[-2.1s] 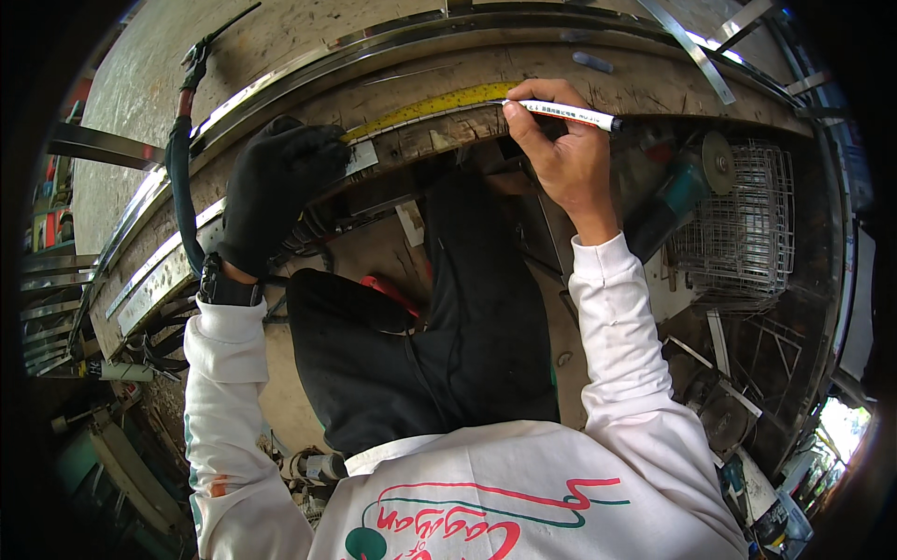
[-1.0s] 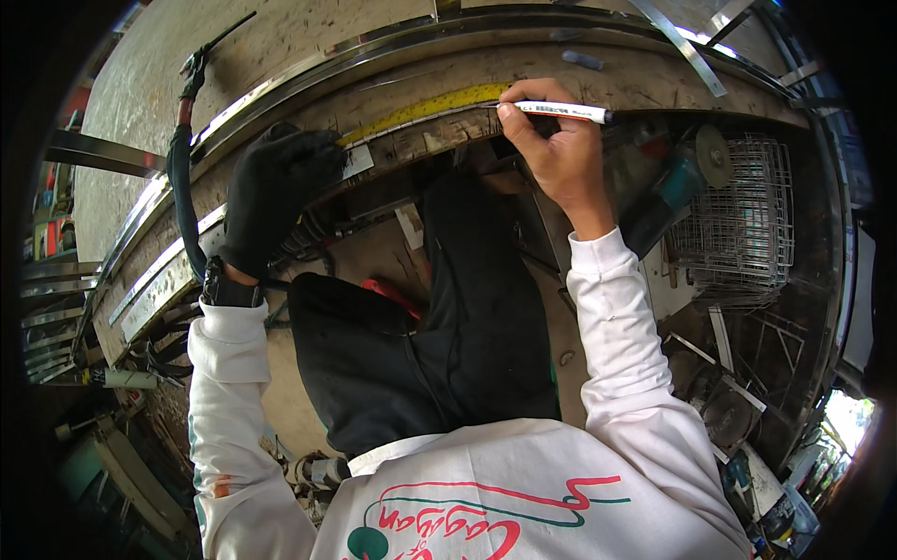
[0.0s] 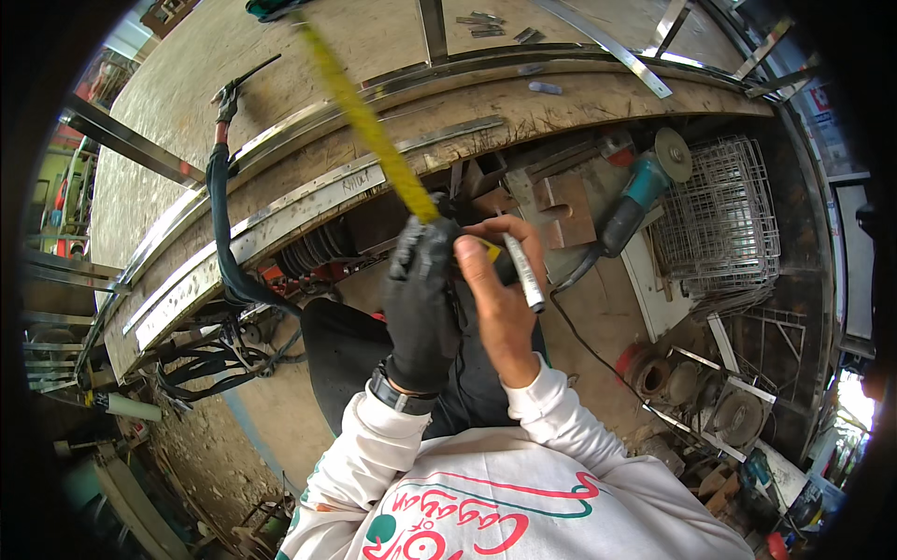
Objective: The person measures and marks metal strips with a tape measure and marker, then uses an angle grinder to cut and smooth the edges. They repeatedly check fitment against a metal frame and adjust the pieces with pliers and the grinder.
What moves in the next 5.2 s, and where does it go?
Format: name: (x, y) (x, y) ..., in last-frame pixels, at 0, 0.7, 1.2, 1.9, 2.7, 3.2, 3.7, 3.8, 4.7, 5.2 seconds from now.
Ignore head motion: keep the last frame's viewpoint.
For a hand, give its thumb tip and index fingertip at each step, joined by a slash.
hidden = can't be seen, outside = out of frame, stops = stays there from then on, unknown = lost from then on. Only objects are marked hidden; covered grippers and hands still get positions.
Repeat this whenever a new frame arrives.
yellow and black tape measure: (474, 255) (589, 93) stops
white marker pen: (523, 272) (595, 108) (550, 136) (498, 138) (647, 55) hidden (840, 348) (819, 243) (519, 186) (553, 245)
steel try square: (589, 28) (589, 28) (589, 28) (589, 28) (569, 8) (652, 385) (493, 545) (438, 555) (391, 406) (449, 364)
narrow perforated metal strip: (306, 189) (306, 189) (306, 189) (295, 204) (311, 195) (171, 354) (171, 354) (171, 354) (272, 268) (333, 230)
left hand: (450, 249)/(449, 219) (406, 149)/(402, 126) (317, 141)/(311, 115) (419, 170)/(415, 142) (431, 161)/(425, 146) (526, 375)/(585, 334) (471, 497)/(482, 484) (454, 489)/(454, 476) (420, 425)/(405, 392) (421, 399)/(421, 364)
right hand: (461, 245)/(489, 222) (561, 91)/(607, 77) (530, 123)/(528, 101) (487, 140)/(474, 123) (627, 60)/(643, 45) (845, 386)/(858, 297) (786, 334)/(797, 240) (772, 179)/(752, 128) (511, 205)/(492, 178) (526, 222)/(526, 213)

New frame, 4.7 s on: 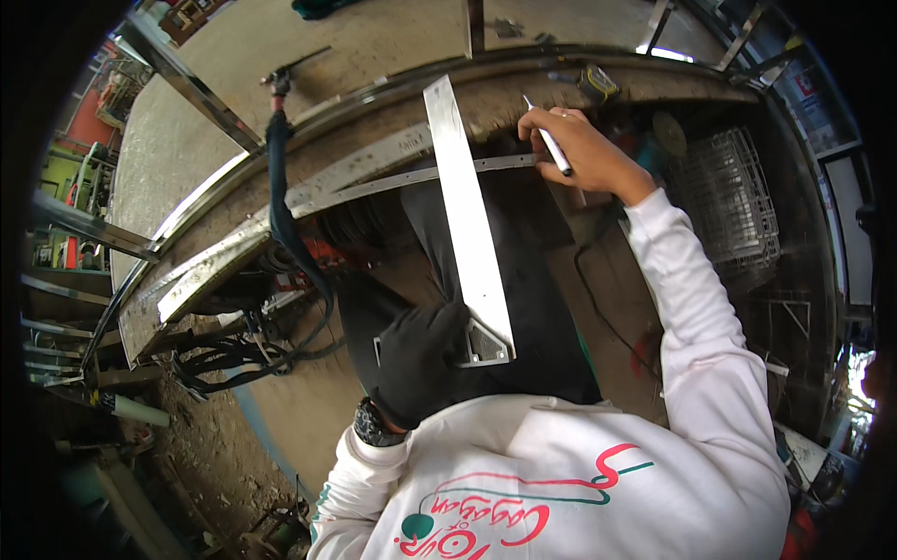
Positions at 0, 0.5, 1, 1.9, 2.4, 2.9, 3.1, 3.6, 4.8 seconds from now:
white marker pen: (551, 146) (579, 201) (636, 264) (631, 292) (636, 293) (638, 295) (638, 294) (625, 279) (646, 280)
steel try square: (479, 273) (500, 266) (528, 263) (585, 223) (566, 227) (576, 229) stops
narrow perforated metal strip: (343, 195) (397, 173) (351, 232) (447, 236) (445, 239) (453, 241) (457, 241) stops
left hand: (474, 355)/(464, 315) (471, 339)/(474, 298) (495, 354)/(499, 313) (541, 290)/(569, 239) (524, 305)/(558, 250) (531, 295)/(570, 252) stops
right hand: (544, 163)/(529, 138) (556, 179)/(553, 176) (597, 225)/(588, 222) (612, 257)/(603, 255) (611, 252)/(598, 256) (608, 254)/(592, 259) (610, 252)/(593, 257) (624, 256)/(593, 256) (611, 252)/(605, 254)

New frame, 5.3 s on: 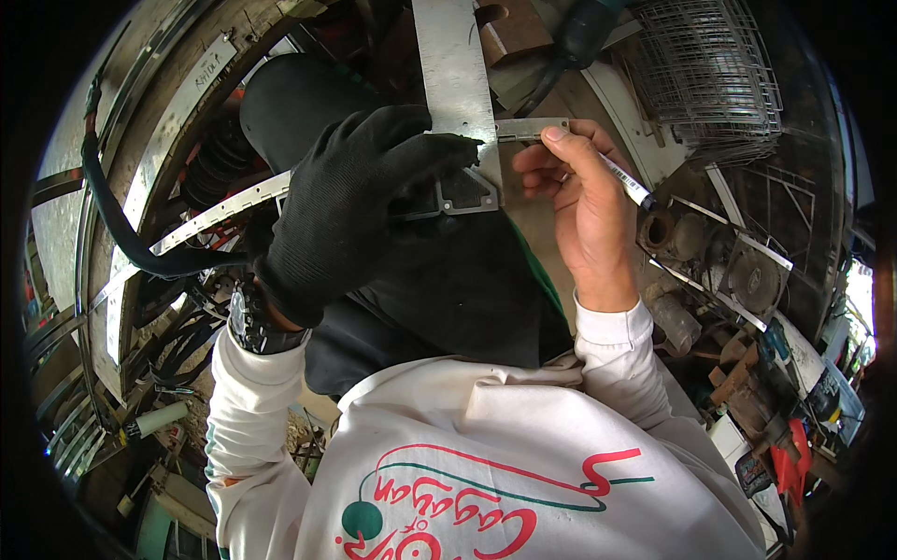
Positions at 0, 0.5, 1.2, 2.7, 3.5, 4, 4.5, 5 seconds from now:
white marker pen: (622, 179) (620, 178) (611, 180) (560, 225) (580, 226) (623, 189) (619, 162) outside
steel try square: (461, 112) (459, 110) (465, 112) (458, 105) (461, 107) (419, 114) hidden hidden
narrow perforated metal strip: (278, 185) (280, 184) (293, 184) (288, 186) (282, 190) (264, 194) (262, 210) (262, 210)
left hand: (434, 217)/(460, 148) (429, 215)/(460, 145) (439, 210)/(457, 159) (433, 205)/(459, 156) (431, 213)/(463, 160) (409, 222)/(413, 146) (60, 184)/(103, 121) (63, 214)/(79, 166)
right hand: (553, 131)/(546, 132) (550, 132)/(544, 135) (557, 140)/(545, 139) (532, 209)/(542, 175) (561, 214)/(565, 185) (601, 155)/(589, 134) (605, 132)/(596, 117) outside

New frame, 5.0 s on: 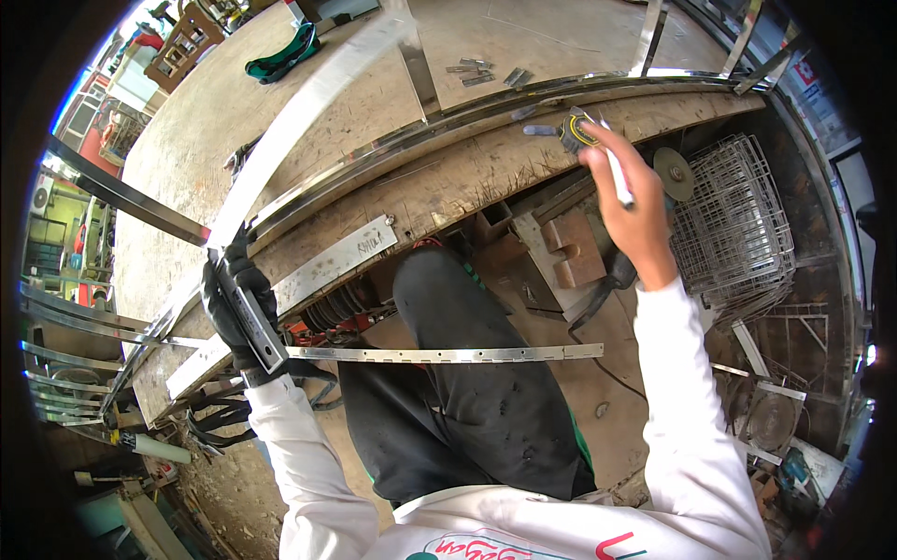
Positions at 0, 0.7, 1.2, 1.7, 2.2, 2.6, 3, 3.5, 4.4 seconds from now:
white marker pen: (615, 168) (601, 176) (593, 302) (582, 334) (550, 315) (482, 162) (467, 66) (410, 74) (410, 74)
translucent blue marker cap: (540, 130) (533, 158) (499, 313) (479, 348) (445, 343) (417, 213) (454, 93) (400, 101) (400, 101)
steel try square: (249, 189) (300, 93) (336, 97) stops
narrow perforated metal strip: (385, 356) (385, 356) (385, 356) (385, 356) (385, 356) (385, 356) (385, 356) (385, 356) (372, 278)
teal angle grinder: (659, 210) (659, 210) (659, 210) (659, 210) (659, 210) (657, 211) (654, 213) (651, 215) (657, 355)
left hand: (203, 265)/(231, 237) (308, 108)/(308, 103) (470, 323)/(486, 289) (441, 361)/(458, 331) (390, 369)/(414, 335) (357, 262)/(342, 235) (233, 223)/(238, 222) (229, 227)/(213, 223) (482, 254)/(494, 234)
right hand: (593, 158)/(587, 131) (555, 176)/(562, 153) (514, 327)/(528, 285) (609, 322)/(509, 348) (451, 376)/(460, 369) (417, 128)/(401, 159) (499, 46)/(505, 54) (642, 220)/(658, 232) (654, 392)/(649, 352)

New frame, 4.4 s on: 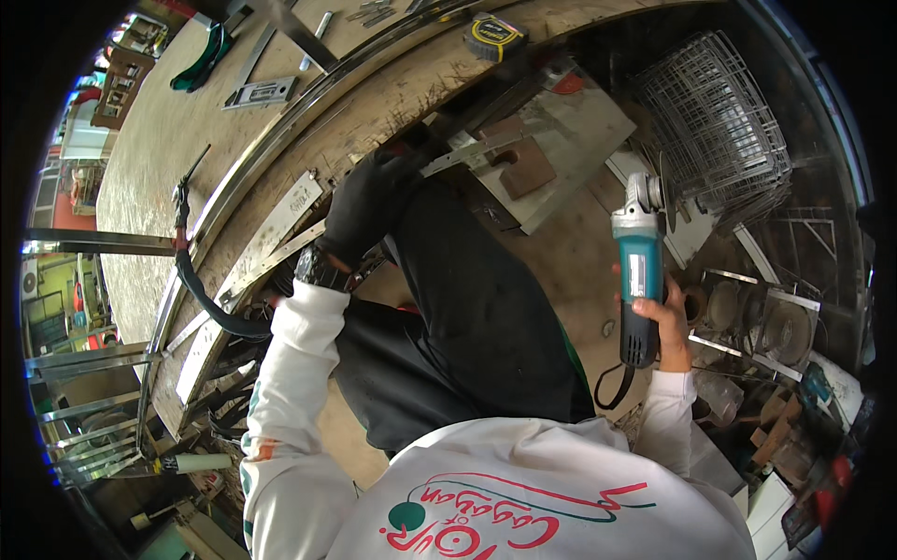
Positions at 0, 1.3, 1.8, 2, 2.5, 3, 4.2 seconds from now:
narrow perforated metal strip: (311, 234) (372, 203) (361, 215) (353, 227) (359, 243) (364, 243) (353, 247)
teal angle grinder: (639, 259) (675, 257) (658, 273) (649, 261) (635, 241) (620, 257) (613, 255)
left hand: (415, 183)/(423, 160) (637, 341)/(638, 305) (498, 150)/(485, 140) (495, 165)/(482, 161) (509, 191)/(503, 194) (510, 188)/(505, 187) (504, 188)/(505, 187)
right hand: (640, 301)/(631, 257) (694, 246)/(657, 238) (643, 272)/(648, 254) (632, 261)/(640, 231) (619, 251)/(629, 197) (601, 265)/(618, 213) (594, 262)/(614, 210)

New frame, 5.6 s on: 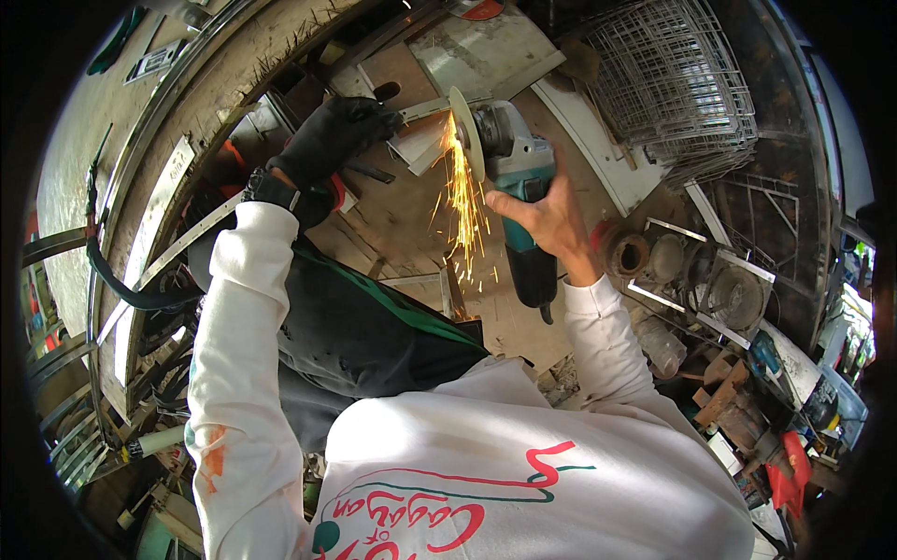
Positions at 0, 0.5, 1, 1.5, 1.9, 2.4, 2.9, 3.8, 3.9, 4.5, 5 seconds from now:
narrow perforated metal strip: (227, 209) (234, 203) (239, 201) (240, 200) (240, 200) (241, 199) (240, 200) (241, 199) (241, 199) (237, 201) (225, 179)
teal angle grinder: (521, 189) (522, 179) (528, 182) (526, 182) (525, 175) (526, 180) (527, 176) (522, 167) (524, 168) (526, 178) (549, 199)
left hand: (388, 123)/(395, 122) (392, 123)/(392, 126) (398, 122)/(400, 119) (396, 121)/(399, 117) (398, 121)/(399, 115) (396, 120)/(397, 118) (400, 120)/(396, 121) (401, 119)/(397, 121) (402, 121)/(399, 121) (393, 127)/(397, 124) (390, 90)/(380, 65)
right hand: (489, 197)/(524, 139) (488, 190)/(521, 134) (493, 193)/(522, 142) (493, 191)/(523, 138) (493, 186)/(520, 135) (494, 191)/(523, 137) (493, 186)/(524, 132) (492, 177)/(519, 120) (492, 179)/(521, 123) (496, 187)/(524, 129) (521, 203)/(548, 163)

